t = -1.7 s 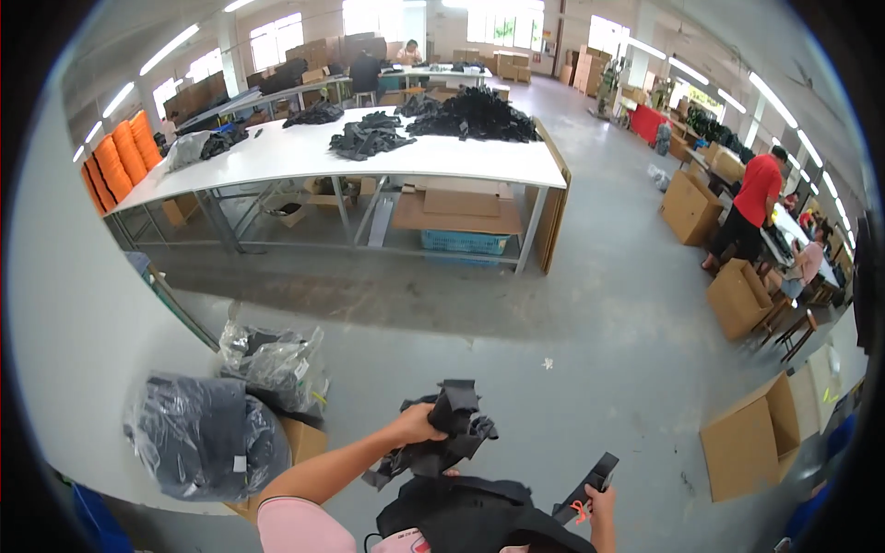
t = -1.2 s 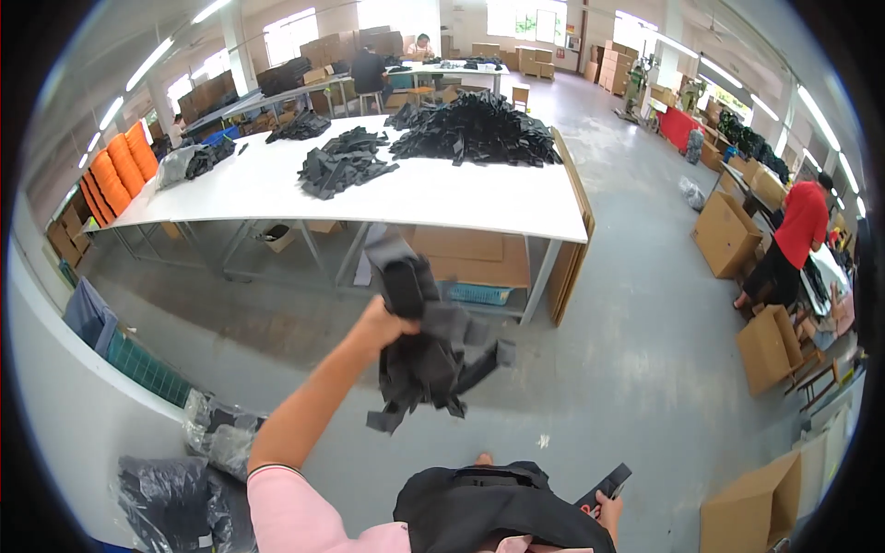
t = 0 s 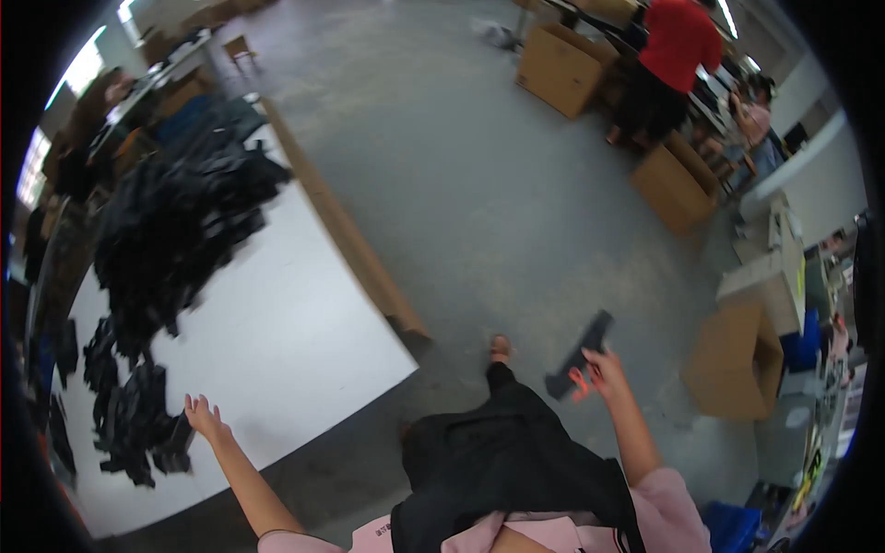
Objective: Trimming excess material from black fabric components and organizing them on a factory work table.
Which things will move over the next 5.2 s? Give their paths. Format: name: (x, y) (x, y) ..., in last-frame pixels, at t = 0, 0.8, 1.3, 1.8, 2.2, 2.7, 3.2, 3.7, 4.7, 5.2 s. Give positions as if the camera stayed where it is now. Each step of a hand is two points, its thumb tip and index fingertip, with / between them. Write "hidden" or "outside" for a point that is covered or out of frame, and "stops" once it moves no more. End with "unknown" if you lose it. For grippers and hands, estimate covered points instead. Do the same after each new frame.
black fabric strip: (581, 354) (460, 130) (382, 56) (286, 54) (230, 61) (176, 105) (113, 173) (97, 231) (82, 257) hidden
thread snips with orange ribbon: (589, 373) (494, 111) (397, 48) (291, 44) (271, 40) (173, 97) (135, 138) (100, 196) (79, 250) (91, 239)
left hand: (198, 399)/(188, 396) (462, 123)/(461, 126) (387, 52)/(387, 59) (284, 51)/(285, 55) (231, 57)/(232, 62) (173, 104)/(174, 108) (112, 170)/(110, 177) (97, 232)/(92, 233) (77, 266)/(81, 265) (85, 242)/(80, 255)
right hand: (580, 348)/(588, 348) (482, 112)/(475, 113) (386, 52)/(387, 54) (288, 47)/(287, 50) (265, 44)/(265, 46) (173, 98)/(174, 101) (134, 142)/(137, 144) (101, 198)/(105, 198) (81, 254)/(84, 253) (89, 244)/(92, 242)

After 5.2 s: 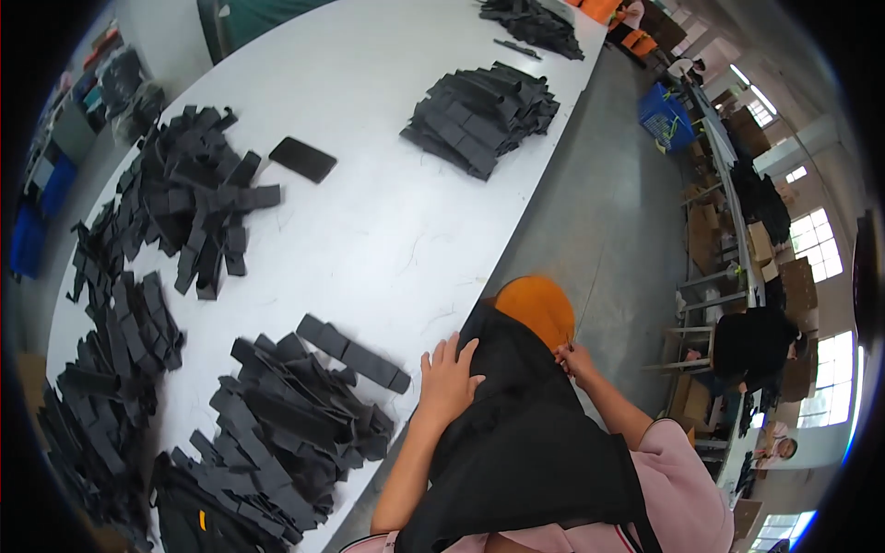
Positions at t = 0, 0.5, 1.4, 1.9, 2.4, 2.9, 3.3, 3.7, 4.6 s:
thread snips with orange ribbon: (563, 355) (522, 238) (506, 229) (497, 223) (487, 235) (509, 227) (468, 250) (463, 240) (476, 261)
black fabric strip: hidden hidden (445, 168) (465, 215) (477, 253) (442, 279) (449, 262) (468, 269) (452, 281)
left hand: (481, 380)/(474, 340) (470, 333)/(456, 305) (416, 274)/(403, 260) (477, 215)/(457, 212) (466, 262)/(461, 247) (437, 287)/(437, 269) (468, 267)/(449, 262) (463, 273)/(444, 267) (447, 284)/(437, 273)
right hand: (560, 345)/(555, 352) (515, 241)/(518, 244) (467, 183)/(466, 172) (492, 240)/(477, 223) (486, 251)/(480, 265) (497, 236)/(497, 248) (470, 272)/(460, 257) (469, 255)/(450, 248) (473, 272)/(463, 266)

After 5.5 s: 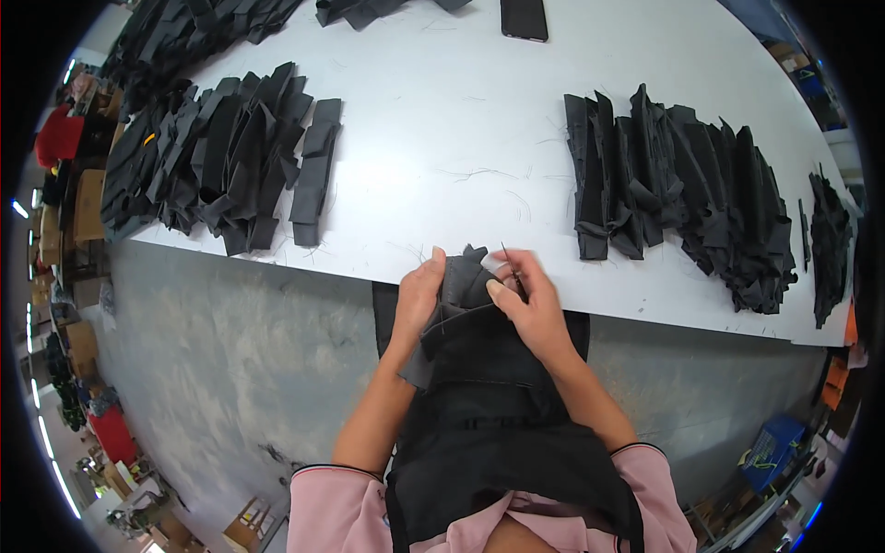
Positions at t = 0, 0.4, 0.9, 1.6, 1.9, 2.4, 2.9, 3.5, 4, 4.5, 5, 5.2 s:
thread snips with orange ribbon: (514, 274) (487, 282) (504, 279) (483, 296) (485, 304) (488, 305) (510, 316) (524, 287) (492, 296) (498, 304) (487, 281) (489, 307)
black fabric strip: (456, 297) (456, 296) (459, 298) (450, 309) (453, 313) (454, 316) (458, 296) (459, 262) (455, 257) (454, 257) (432, 244) (439, 245)
left hand: (435, 248)/(462, 267) (440, 243)/(458, 270) (444, 247)/(451, 279) (454, 249)/(473, 276) (457, 254)/(473, 281) (459, 258)/(476, 287) (446, 257)/(460, 272) (476, 308)/(463, 268) (480, 299)/(456, 260) (478, 299)/(453, 261) (445, 261)/(461, 233) (432, 250)/(466, 241)
right hand: (488, 290)/(495, 264) (493, 295)/(492, 263) (497, 286)/(499, 263) (504, 306)/(491, 289) (505, 312)/(494, 294) (500, 315)/(493, 301) (497, 326)/(489, 299) (513, 299)/(516, 276) (511, 315)/(504, 296) (509, 319)/(510, 299) (480, 292)/(489, 270) (476, 318)/(483, 297)

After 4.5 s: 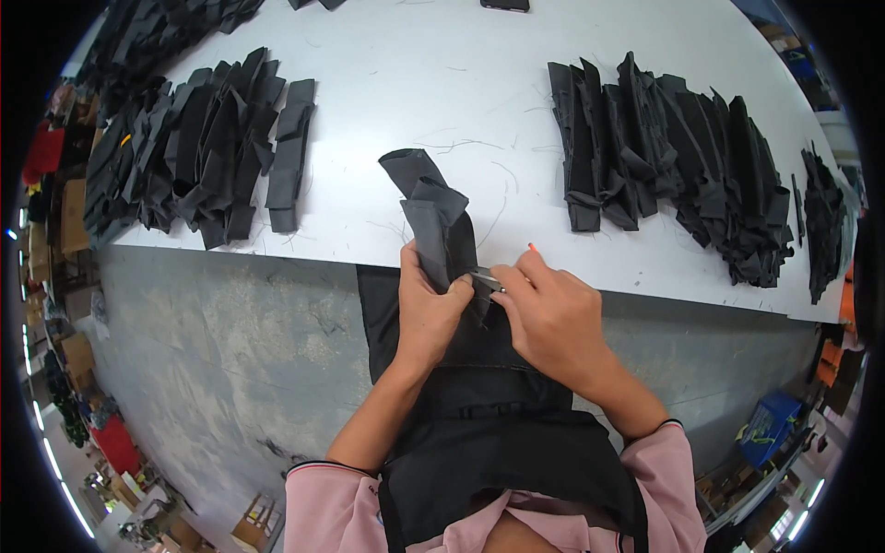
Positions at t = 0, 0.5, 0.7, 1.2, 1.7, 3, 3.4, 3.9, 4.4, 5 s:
thread snips with orange ribbon: (489, 281) (477, 256) (480, 284) (460, 303) (464, 314) (471, 282) (473, 285) (491, 278) (495, 284) (478, 300)
black fabric strip: (441, 232) (416, 219) (424, 220) (421, 233) (420, 234) (428, 225) (433, 232) (435, 242) (441, 249) (437, 265)
left hand: (468, 277)/(440, 237) (431, 236)/(447, 206) (416, 225)/(453, 214) (393, 223)/(441, 205) (390, 223)/(441, 206) (411, 239)/(451, 220) (413, 240)/(451, 224) (412, 239)/(445, 229) (415, 242)/(446, 231) (438, 260)/(449, 275)
right hand: (503, 296)/(503, 274) (470, 268)/(479, 244) (467, 297)/(473, 274) (474, 315)/(469, 296) (475, 326)/(471, 308) (473, 292)/(475, 271) (474, 294)/(480, 276) (497, 286)/(501, 268) (495, 290)/(498, 272) (475, 304)/(481, 287)

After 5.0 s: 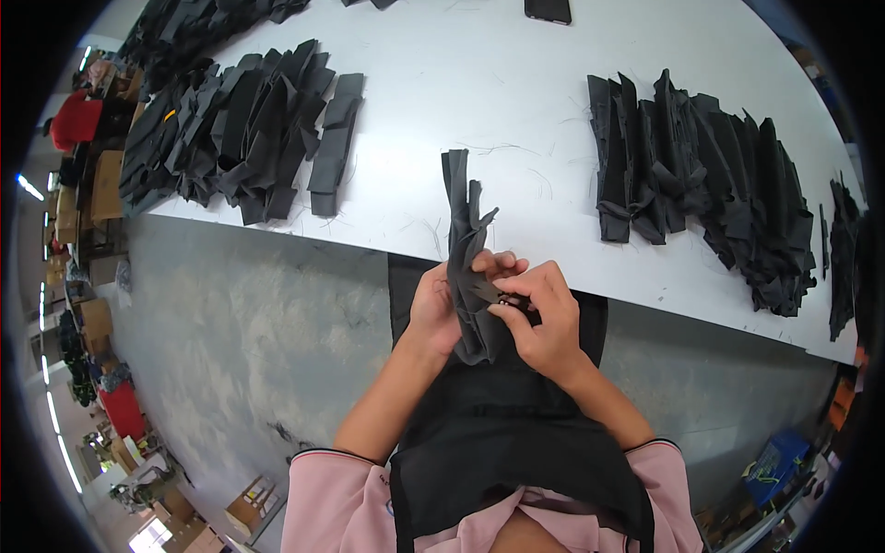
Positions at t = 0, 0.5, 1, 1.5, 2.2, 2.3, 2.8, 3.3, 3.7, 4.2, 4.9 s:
thread snips with orange ribbon: (503, 297) (489, 321) (511, 319) (543, 300) (539, 271) (531, 276) (544, 276) (543, 283) (540, 286) (543, 280) (522, 271)
black fabric strip: (467, 260) (475, 269) (488, 266) (478, 271) (481, 288) (482, 288) (480, 292) (482, 294) (485, 293) (490, 296) (494, 298)
left hand: (468, 256)/(478, 270) (479, 268)/(479, 282) (484, 261)/(514, 272) (455, 245)/(498, 244) (465, 250)/(498, 270) (466, 251)/(498, 271) (465, 254)/(495, 269) (474, 256)/(496, 267) (480, 256)/(502, 275) (482, 261)/(503, 281) (499, 276)/(518, 275)
right hand: (500, 301)/(507, 284) (493, 328)/(494, 309) (505, 325)/(511, 300) (519, 305)/(536, 273) (539, 281)/(544, 260) (536, 287)/(538, 266) (543, 283)/(548, 263) (544, 294)/(552, 273) (543, 298)/(549, 278) (544, 288)/(549, 269) (528, 282)/(529, 261)

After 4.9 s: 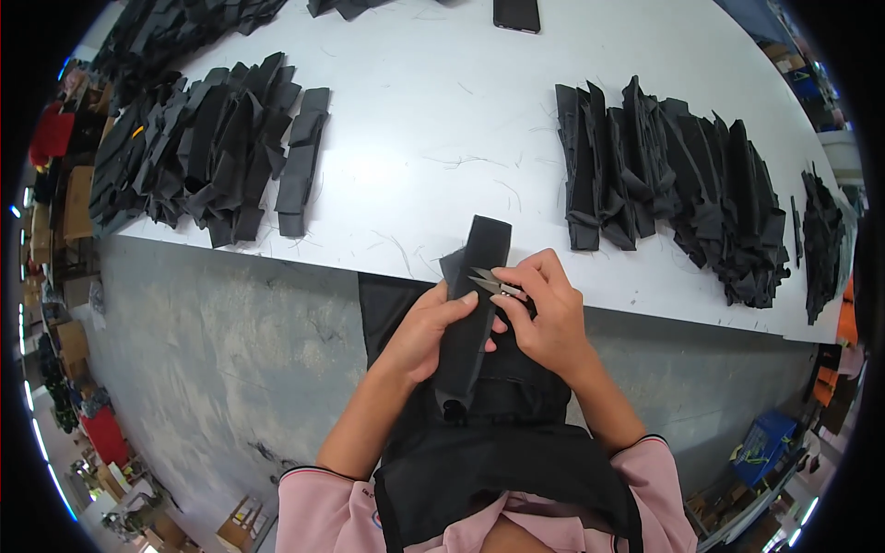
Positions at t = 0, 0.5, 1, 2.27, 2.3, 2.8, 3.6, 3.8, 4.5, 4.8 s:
thread snips with orange ribbon: (496, 285) (523, 249) (529, 257) (531, 235) (535, 234) (522, 279) (486, 278) (493, 287) (501, 285) (501, 288)
black fabric strip: (469, 312) (475, 312) (471, 316) (480, 271) (482, 277) (462, 295) (466, 300) (468, 304) (474, 305) (474, 307)
left hand: (473, 290)/(492, 288) (474, 284)/(499, 285) (460, 263)/(498, 247) (499, 311)/(464, 237) (508, 322)/(463, 231) (470, 280)/(479, 277) (477, 288)/(485, 278) (480, 297)/(489, 284) (487, 300)/(493, 284) (488, 302)/(497, 287)
right hand: (502, 294)/(503, 274) (506, 259)/(511, 229) (523, 259)/(532, 240) (507, 252)/(511, 248) (500, 250)/(503, 250) (514, 286)/(527, 266) (492, 290)/(495, 271) (499, 297)/(503, 278) (502, 296)/(512, 280) (503, 292)/(508, 282)

